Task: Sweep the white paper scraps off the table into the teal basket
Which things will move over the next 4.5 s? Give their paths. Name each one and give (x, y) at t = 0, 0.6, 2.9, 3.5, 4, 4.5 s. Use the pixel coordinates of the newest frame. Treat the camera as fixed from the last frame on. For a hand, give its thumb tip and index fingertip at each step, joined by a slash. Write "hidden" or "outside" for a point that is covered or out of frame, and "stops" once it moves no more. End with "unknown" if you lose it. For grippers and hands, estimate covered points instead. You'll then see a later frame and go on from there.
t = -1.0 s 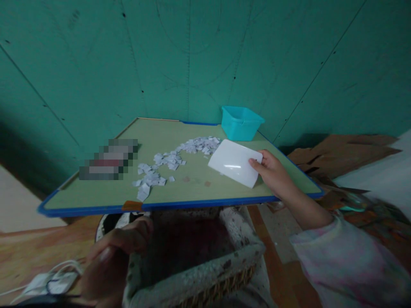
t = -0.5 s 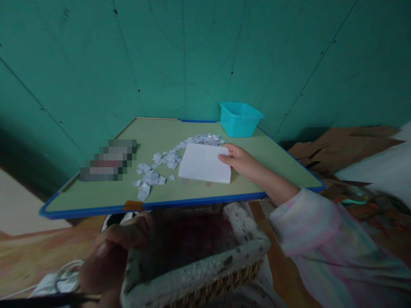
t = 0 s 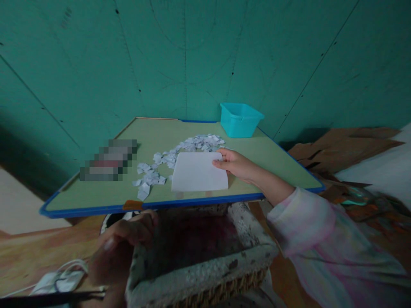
white plastic scraper card: (200, 172) (196, 176) (241, 175) (244, 170) (234, 165) (242, 168)
wicker basket with fabric lining: (199, 255) (201, 255) (202, 256) (204, 257) (208, 257) (211, 257)
left hand: (111, 244)/(134, 246) (114, 243)/(142, 247) (124, 241)/(142, 248) (127, 242)/(147, 251) (129, 242)/(150, 251) (135, 241)/(153, 250)
right hand: (209, 164)/(212, 161) (207, 167)/(209, 163) (257, 168)/(259, 168) (260, 167)/(262, 164) (247, 161)/(250, 158) (255, 161)/(257, 159)

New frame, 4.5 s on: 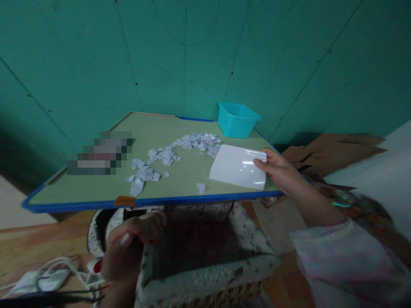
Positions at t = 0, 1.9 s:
white plastic scraper card: (238, 167) (213, 184)
wicker basket with fabric lining: (204, 255) (193, 257)
left hand: (126, 238)/(145, 247) (98, 248)/(130, 248)
right hand: (251, 161)/(253, 159) (227, 174)/(229, 173)

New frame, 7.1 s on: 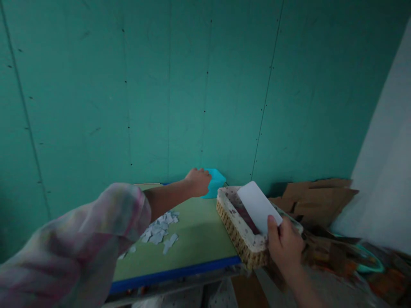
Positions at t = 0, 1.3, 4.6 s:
white plastic scraper card: (259, 207) (219, 176) (184, 201)
wicker basket with fabric lining: (250, 226) (218, 190) (219, 185)
teal plastic basket: (214, 182) (172, 171) outside
left hand: (210, 188)/(208, 183) (167, 176)/(159, 176) outside
right hand: (271, 219)/(275, 230) (223, 181)/(224, 183) (191, 199)/(193, 200)

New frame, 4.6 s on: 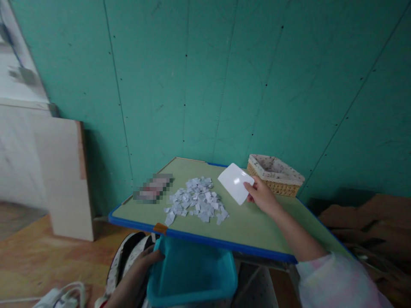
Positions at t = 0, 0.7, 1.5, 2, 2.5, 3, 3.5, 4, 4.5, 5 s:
white plastic scraper card: (236, 183) (171, 206) (236, 188) (239, 203) (237, 215) (235, 230) (238, 241) (225, 175) (198, 178) (209, 199)
teal plastic basket: (193, 272) (193, 274) (214, 279) (213, 280) (204, 274) (206, 276) (203, 278) (206, 278) (205, 274) (209, 282)
pile of white paper scraps: (196, 201) (203, 195) (213, 200) (214, 202) (206, 208) (201, 211) (199, 212) (199, 209) (200, 215) (203, 218)
left hand: (167, 254)/(168, 246) (166, 254)/(172, 248) (186, 253)/(189, 248) (185, 252)/(189, 247) (179, 251)/(181, 246) (179, 254)/(181, 249) (177, 255)/(179, 249) (175, 257)/(179, 250) (175, 256)/(172, 250) (180, 255)/(181, 249)
right hand: (244, 184)/(246, 185) (173, 211)/(170, 204) (244, 195)/(242, 189) (248, 206)/(246, 203) (245, 219)/(242, 215) (243, 232)/(239, 228) (249, 247)/(247, 246) (234, 182)/(232, 181) (211, 179)/(205, 179) (226, 199)/(216, 198)

